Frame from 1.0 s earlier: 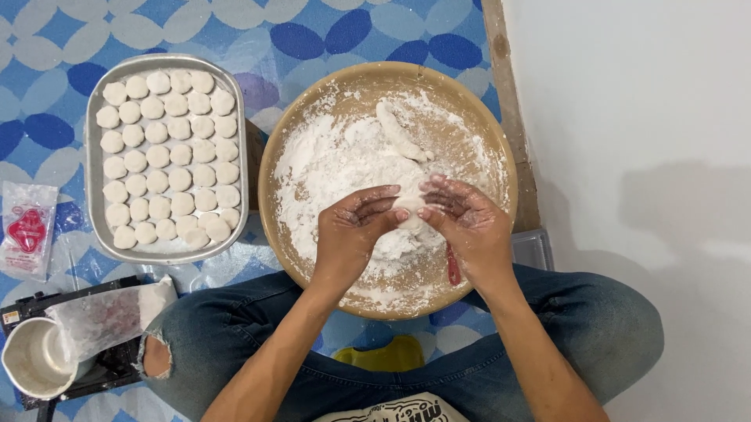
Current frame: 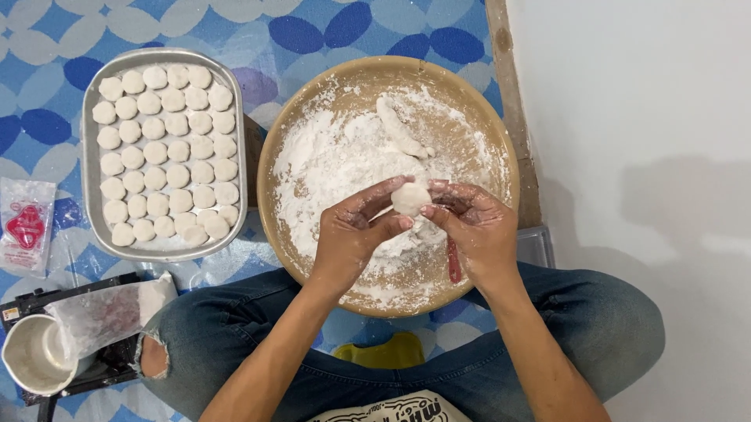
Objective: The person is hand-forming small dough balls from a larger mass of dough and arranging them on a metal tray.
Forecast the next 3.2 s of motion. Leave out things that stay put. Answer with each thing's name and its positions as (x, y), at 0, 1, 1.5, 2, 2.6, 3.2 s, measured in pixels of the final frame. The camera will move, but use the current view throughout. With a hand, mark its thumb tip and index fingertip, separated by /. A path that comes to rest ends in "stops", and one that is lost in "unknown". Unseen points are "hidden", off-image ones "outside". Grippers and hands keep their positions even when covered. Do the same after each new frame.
small white dough piece: (411, 199) (404, 203) (406, 212) (392, 199) stops
left hand: (411, 219)/(397, 180) (396, 211)/(386, 191) (399, 210)/(397, 203) (377, 195)/(381, 185) (380, 195)/(382, 186) (383, 205)/(380, 177)
right hand: (427, 211)/(438, 190) (413, 211)/(422, 193) (419, 202)/(418, 189) (474, 182)/(442, 179) (429, 222)/(446, 174) (411, 203)/(416, 190)

